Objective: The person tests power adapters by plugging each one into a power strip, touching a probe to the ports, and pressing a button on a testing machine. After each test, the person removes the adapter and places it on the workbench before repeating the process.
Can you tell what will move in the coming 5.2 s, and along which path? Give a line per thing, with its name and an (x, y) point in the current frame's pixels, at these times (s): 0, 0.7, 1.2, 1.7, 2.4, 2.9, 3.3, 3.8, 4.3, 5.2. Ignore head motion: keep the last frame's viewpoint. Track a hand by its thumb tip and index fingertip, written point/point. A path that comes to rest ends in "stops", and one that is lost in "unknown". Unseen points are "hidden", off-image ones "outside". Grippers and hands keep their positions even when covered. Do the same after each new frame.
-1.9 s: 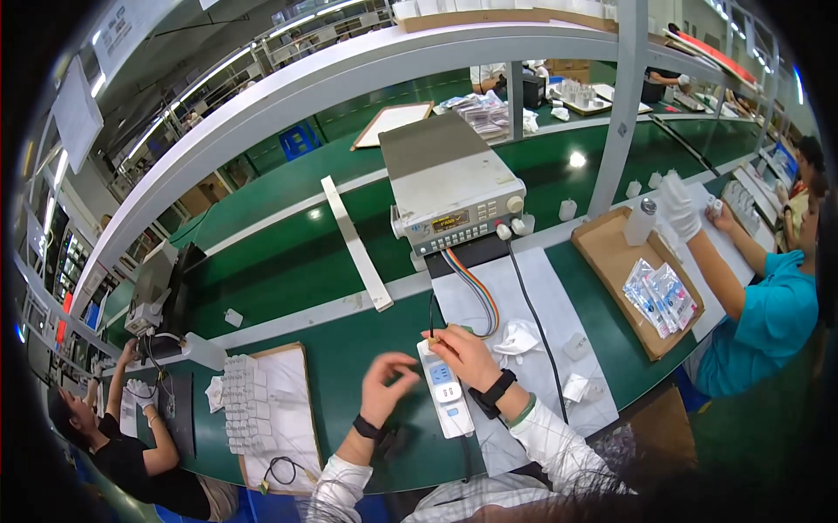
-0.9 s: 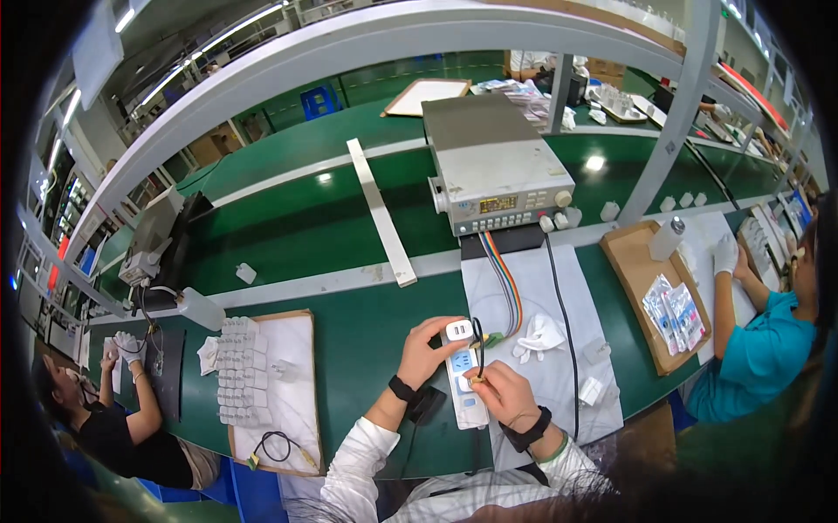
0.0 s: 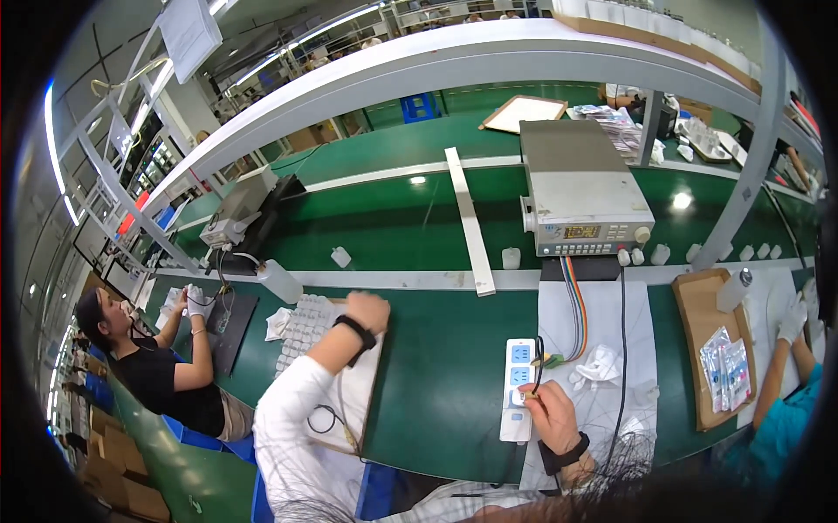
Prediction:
white USB power adapter: (520, 397) (520, 397) (520, 397) (519, 396) (484, 305) (508, 256) (523, 259) (523, 259) (523, 259) hidden
white USB power adapter: (340, 258) (340, 258) (340, 258) (340, 258) (340, 258) (340, 258) (430, 325) (513, 380) (525, 402) (518, 398)
yellow USB test probe with black cable: (530, 395) (519, 396) (523, 397) (561, 371) (533, 343) (529, 348) (520, 351) (519, 339) (521, 342) (547, 337)
left hand: (386, 326)/(383, 316) (509, 351)/(511, 330) (512, 365)/(512, 342) (514, 413)/(520, 388) (491, 323)/(485, 291) (492, 254)/(493, 238) (366, 262)/(366, 257) (498, 395)/(500, 374) (500, 405)/(508, 383) (520, 363)/(523, 339)
right hand: (526, 401)/(525, 389) (517, 403)/(515, 390) (521, 404)/(520, 391) (558, 375)/(553, 365) (530, 347)/(529, 338) (527, 353)/(526, 343) (517, 358)/(519, 346) (518, 347)/(518, 335) (520, 347)/(521, 334) (546, 341)/(542, 339)

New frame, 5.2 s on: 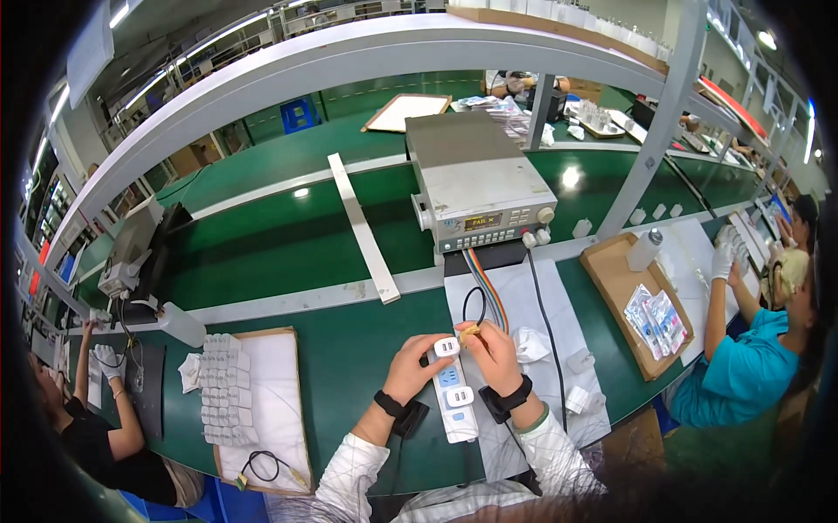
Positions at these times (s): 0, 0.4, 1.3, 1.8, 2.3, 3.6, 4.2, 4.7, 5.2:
yellow USB test probe with black cable: (469, 331) (456, 336) (446, 342) (446, 342) (446, 342) (444, 341) (465, 331) (450, 340) (449, 341)
right hand: (469, 335)/(464, 333) (456, 341)/(454, 336) (500, 308)/(505, 274) (514, 276)/(519, 255) (510, 272)/(522, 244) (449, 343)/(445, 333) (467, 333)/(462, 331) (450, 347)/(451, 339) (517, 285)/(524, 262)

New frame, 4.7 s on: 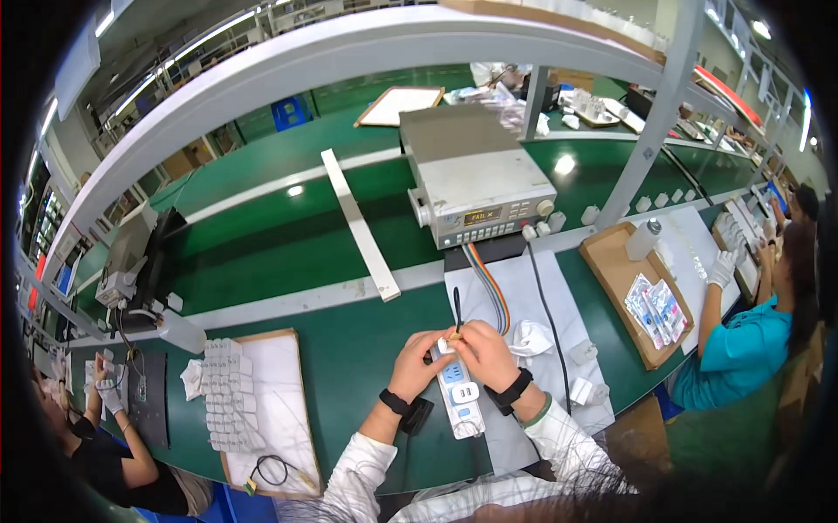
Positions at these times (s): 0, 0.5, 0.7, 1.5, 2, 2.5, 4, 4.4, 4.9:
white USB power adapter: (445, 345) (450, 342) (449, 344) (449, 343) (447, 344) (443, 346) (446, 343) (381, 346) (371, 362)
yellow USB test probe with black cable: (454, 336) (453, 337) (453, 337) (453, 337) (451, 337) (453, 336) (467, 385) stops
left hand: (452, 359)/(447, 333) (454, 354)/(450, 329) (451, 355)/(447, 331) (451, 355)/(445, 331) (450, 357)/(445, 332) (448, 355)/(443, 331) (447, 357)/(445, 332) (379, 352)/(381, 323) (374, 375)/(362, 337)
right hand: (454, 343)/(455, 335) (519, 279)/(526, 255) (520, 267)/(525, 247) (489, 316)/(491, 298) (465, 332)/(458, 327) (453, 341)/(450, 333) (463, 395)/(460, 382) (537, 306)/(529, 273) (524, 260)/(520, 232)

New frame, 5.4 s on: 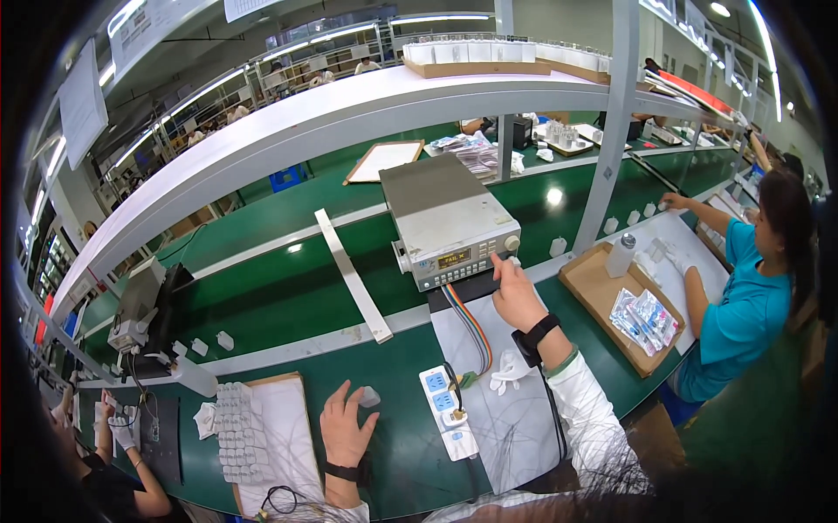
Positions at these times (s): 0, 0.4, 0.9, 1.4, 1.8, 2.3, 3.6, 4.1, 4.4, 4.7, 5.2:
white USB power adapter: (454, 417) (454, 417) (451, 420) (448, 417) (448, 420) (456, 420) (390, 293) (380, 297) (392, 297) (407, 296) (407, 296)
white USB power adapter: (225, 341) (225, 341) (225, 341) (225, 341) (225, 341) (225, 341) (225, 341) (225, 341) (225, 341) (225, 341) (344, 274)
yellow USB test probe with black cable: (458, 414) (458, 414) (458, 412) (455, 410) (456, 413) (468, 416) (479, 401) (473, 404) (484, 400) (483, 410) (476, 413)
left hand: (373, 417)/(360, 390) (393, 428)/(386, 409) (461, 429)/(454, 403) (454, 426)/(448, 402) (455, 427)/(449, 407) (463, 428)/(457, 408) (389, 298)/(384, 279) (376, 299)/(379, 288) (404, 296)/(404, 292) (305, 309)/(303, 303) (307, 329)/(305, 313)
right hand: (501, 290)/(496, 267) (496, 298)/(496, 270) (460, 415)/(461, 398) (452, 420)/(453, 407) (453, 420)/(453, 409) (461, 421)/(457, 414) (474, 404)/(470, 400) (465, 409)/(459, 403) (475, 403)/(473, 397) (475, 413)/(472, 405) (469, 415)/(467, 409)

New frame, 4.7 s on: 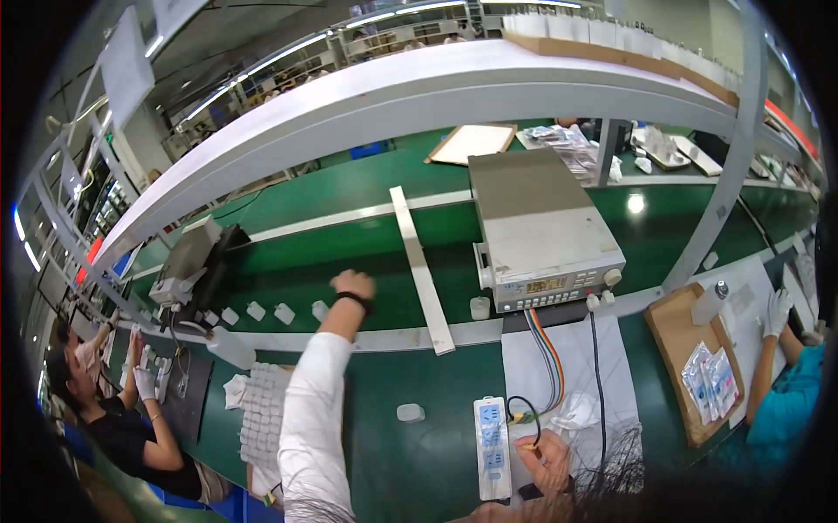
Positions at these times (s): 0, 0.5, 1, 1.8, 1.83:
white USB power adapter: (319, 311) (363, 309) (489, 405) stops
yellow USB test probe with black cable: (529, 447) (523, 449) (532, 437) (503, 399) (501, 399)
left hand: (366, 293)/(365, 286) (364, 320)/(365, 303) (492, 416)/(492, 391) (493, 411)/(490, 386) (487, 406)/(485, 381)
right hand: (521, 452)/(521, 443) (514, 454)/(515, 447) (523, 442)/(524, 435) (489, 405)/(492, 391) (492, 407)/(494, 392)

